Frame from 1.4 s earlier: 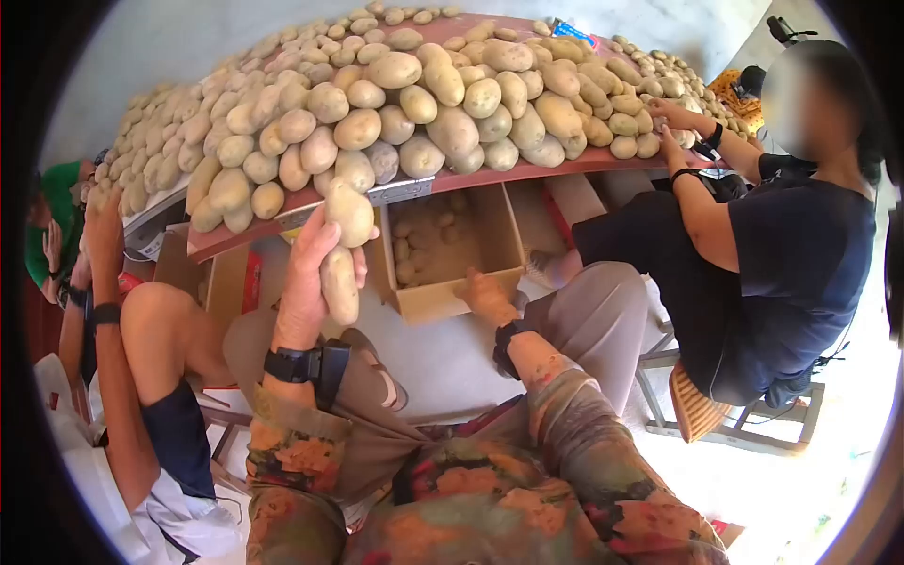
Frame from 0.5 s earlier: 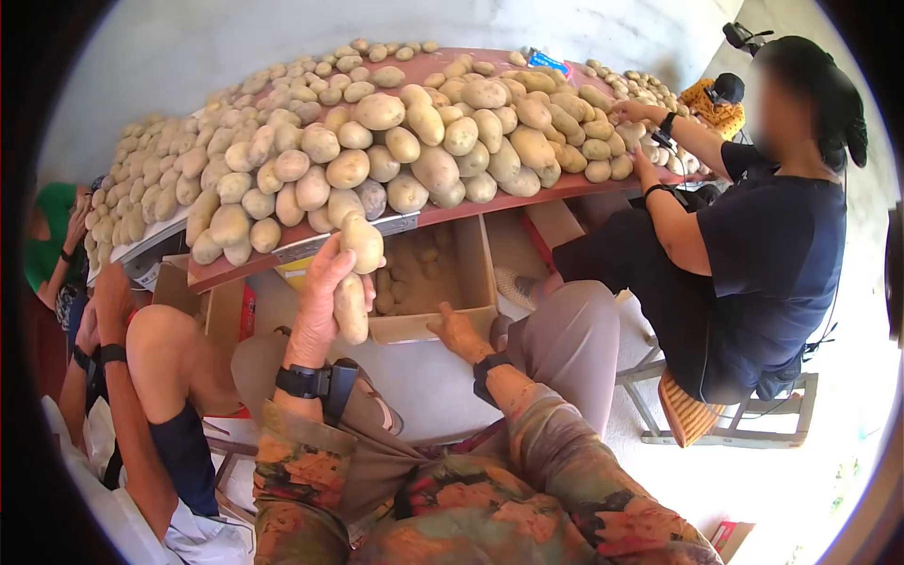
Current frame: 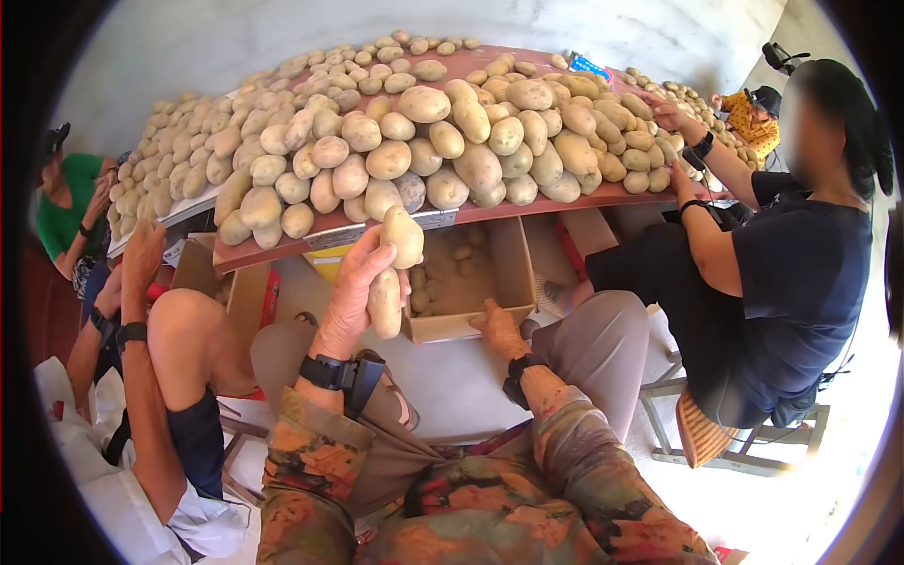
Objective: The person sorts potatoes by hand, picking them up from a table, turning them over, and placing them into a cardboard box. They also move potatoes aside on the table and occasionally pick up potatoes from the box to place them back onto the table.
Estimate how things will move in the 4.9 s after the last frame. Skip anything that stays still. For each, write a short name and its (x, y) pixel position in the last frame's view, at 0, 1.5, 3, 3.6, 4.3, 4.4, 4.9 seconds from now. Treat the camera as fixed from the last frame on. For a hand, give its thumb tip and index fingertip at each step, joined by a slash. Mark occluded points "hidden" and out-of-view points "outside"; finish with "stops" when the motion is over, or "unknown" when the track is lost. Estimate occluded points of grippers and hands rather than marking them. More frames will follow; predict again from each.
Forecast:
pale yellow oval potato: (401, 237) (445, 268) hidden hidden hidden hidden hidden
long slender potato: (384, 302) (424, 317) (431, 286) (509, 256) hidden hidden hidden
left hand: (389, 243)/(404, 231) (437, 263)/(446, 273) (430, 254)/(432, 264) (503, 234)/(513, 234) (444, 274)/(437, 271) (456, 273)/(453, 268) (453, 277)/(451, 274)
right hand: (472, 322)/(485, 310) (478, 280)/(471, 251) (536, 265)/(534, 257) (511, 273)/(508, 244) (539, 278)/(534, 272) stops

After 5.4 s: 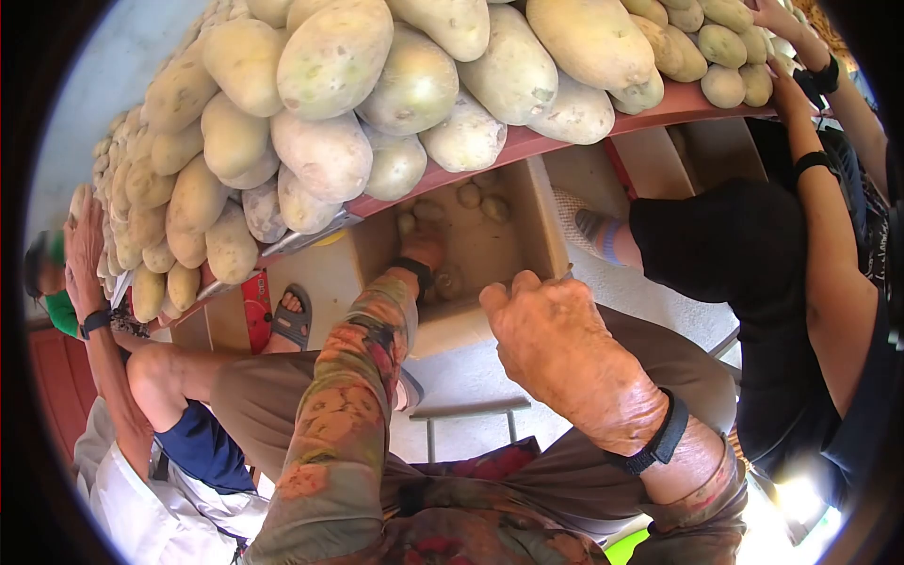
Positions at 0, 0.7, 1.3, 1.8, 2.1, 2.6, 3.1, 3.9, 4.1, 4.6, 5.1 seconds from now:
speckled tan oval potato: hidden hidden hidden hidden hidden (475, 227) (458, 268) (393, 299) (391, 300) (408, 319) (485, 297)
rounded tan potato: hidden hidden hidden hidden hidden (452, 254) (421, 301) (379, 346) (378, 350) (389, 359) (380, 330)
left hand: (433, 242)/(433, 237) (434, 243)/(434, 234) (433, 244)/(431, 245) (433, 247)/(431, 248) (436, 249)/(437, 247) (462, 229)/(476, 208) (431, 251)/(461, 262) (361, 297)/(398, 288) (360, 300)/(399, 294) (381, 306)/(414, 294) (359, 286)/(394, 290)
right hand: (517, 334)/(512, 310) (512, 345)/(503, 323) (511, 348)/(503, 330) (504, 346)/(498, 330) (499, 349)/(491, 331) (501, 358)/(490, 340) (516, 327)/(513, 314) (478, 311)/(462, 273) (475, 314)/(459, 278) (431, 366)/(397, 295) (499, 301)/(487, 268)

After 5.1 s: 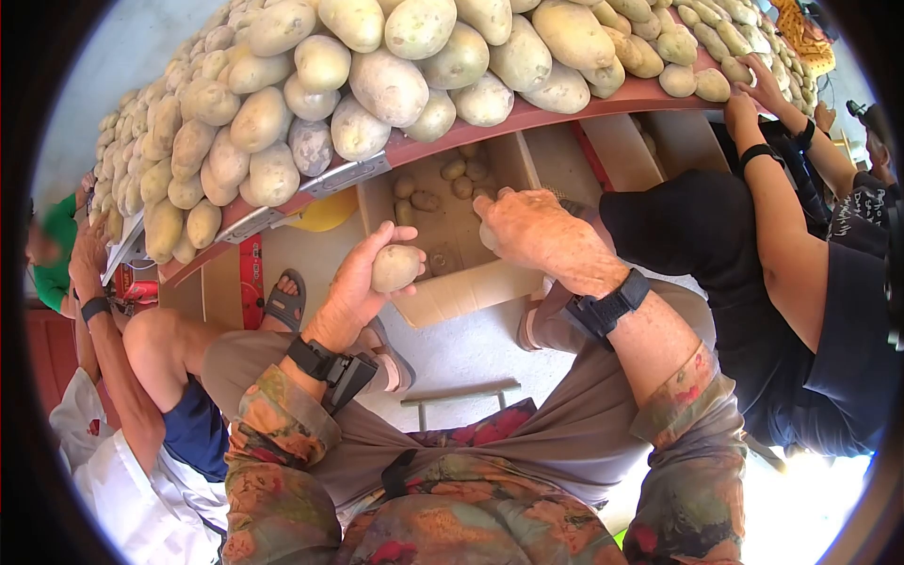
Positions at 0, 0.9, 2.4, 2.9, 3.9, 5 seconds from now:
rounded tan potato: (397, 267) (420, 236) hidden hidden hidden hidden
left hand: (384, 223)/(411, 234) (425, 213)/(432, 212) (407, 193)/(398, 190) (422, 201)/(416, 195) (434, 212)/(430, 209) (427, 240)/(422, 240)
right hand: (503, 238)/(492, 213) (496, 232)/(488, 219) (514, 264)/(504, 252) (518, 267)/(512, 252) stops

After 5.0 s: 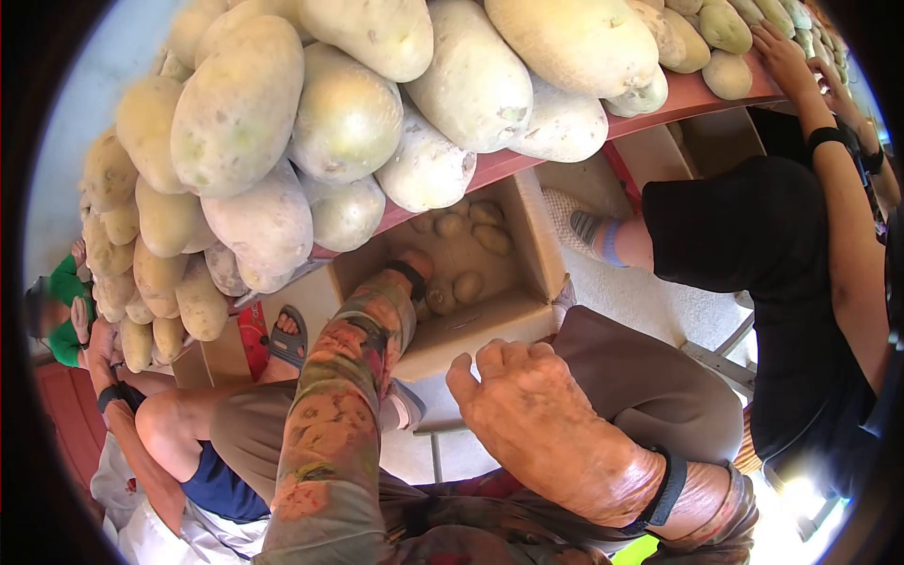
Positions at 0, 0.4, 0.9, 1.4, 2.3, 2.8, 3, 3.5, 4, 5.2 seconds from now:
tapered beige potato: hidden hidden hidden hidden (445, 296) (458, 352) (439, 379) (431, 404) (439, 384) hidden
smooth oblong yellow potato: hidden hidden hidden hidden (404, 299) (386, 388) (378, 432) (332, 426) (344, 419) (409, 423)
left hand: (423, 269)/(419, 268) (421, 281)/(418, 278) (426, 299)/(419, 290) (425, 296)/(419, 292) (418, 295)/(423, 287) (423, 368)/(438, 361) (401, 406)/(427, 388) (314, 379)/(357, 368) (299, 389)/(344, 386) (399, 404)/(415, 385)
right hand: (495, 399)/(485, 370) (486, 406)/(481, 385) (483, 405)/(479, 381) (478, 410)/(477, 382) (480, 396)/(469, 378) (514, 357)/(507, 332) (489, 374)/(492, 333) (426, 448)/(445, 362) (445, 401)/(456, 355) (441, 437)/(420, 400)

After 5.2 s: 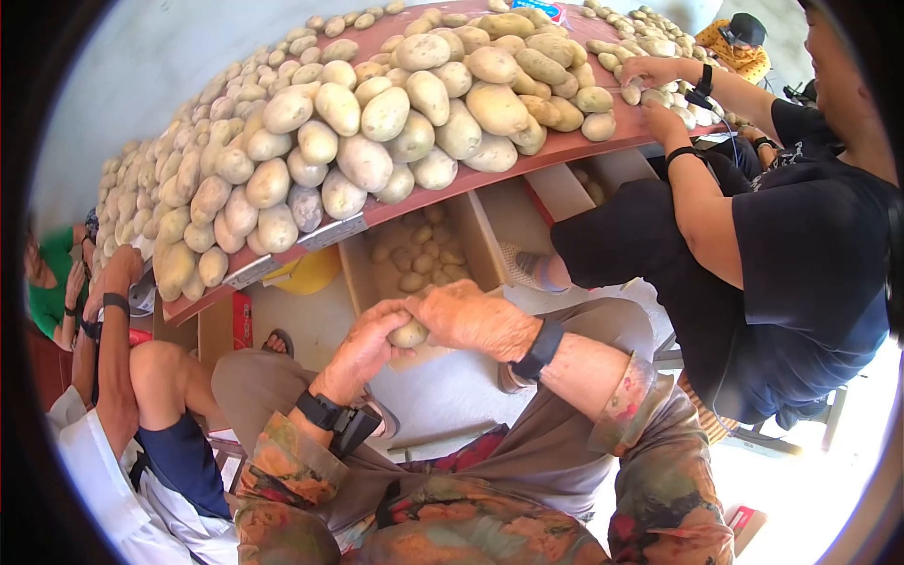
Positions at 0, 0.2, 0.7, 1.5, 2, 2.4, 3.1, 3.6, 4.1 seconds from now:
smooth oblong yellow potato: (408, 332) (412, 342) (414, 335) (416, 323) (419, 323) (426, 331) (429, 291) hidden hidden
left hand: (404, 311)/(414, 306) (410, 320)/(420, 310) (410, 313)/(422, 301) (404, 301)/(427, 315) (406, 302)/(431, 321) (415, 313)/(434, 327) (380, 303)/(395, 305) (391, 308)/(407, 311) (403, 314)/(418, 322)
right hand: (432, 339)/(418, 310) (426, 354)/(408, 317) (423, 353)/(417, 307) (416, 346)/(413, 291) (416, 343)/(416, 296) (428, 350)/(427, 307) (444, 298)/(438, 278) (428, 299)/(419, 286) (429, 315)/(431, 312)

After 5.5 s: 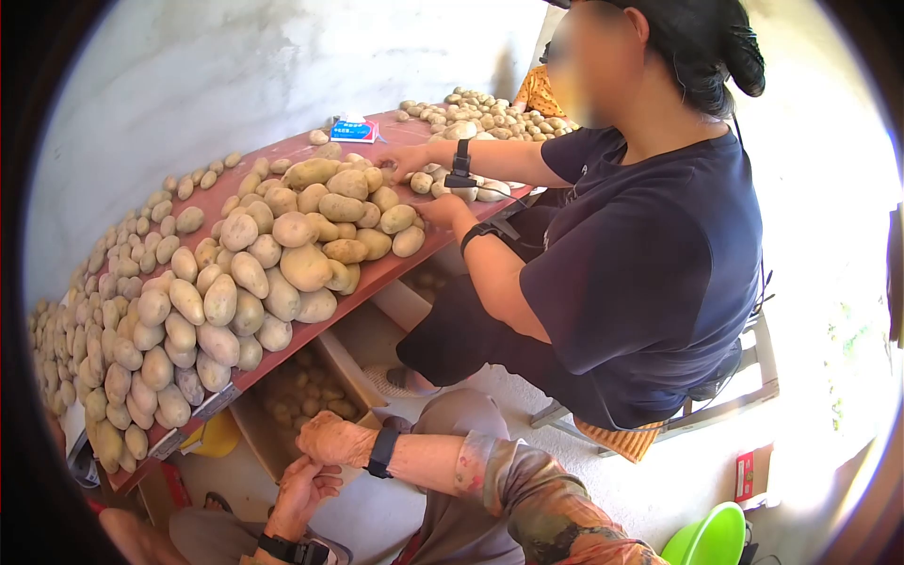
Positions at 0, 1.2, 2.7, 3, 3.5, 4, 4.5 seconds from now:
left hand: (316, 457)/(329, 460) (268, 466)/(280, 460) (339, 517)/(348, 513) (344, 515)/(353, 510) (348, 509)/(360, 504) (341, 511)/(352, 505) (339, 510)/(350, 505)
right hand: (319, 456)/(319, 449) (253, 373)/(244, 367) (275, 355)/(269, 357) (273, 373)/(268, 371) (275, 394)/(272, 388) (261, 403)/(257, 398) (256, 409)/(254, 403)

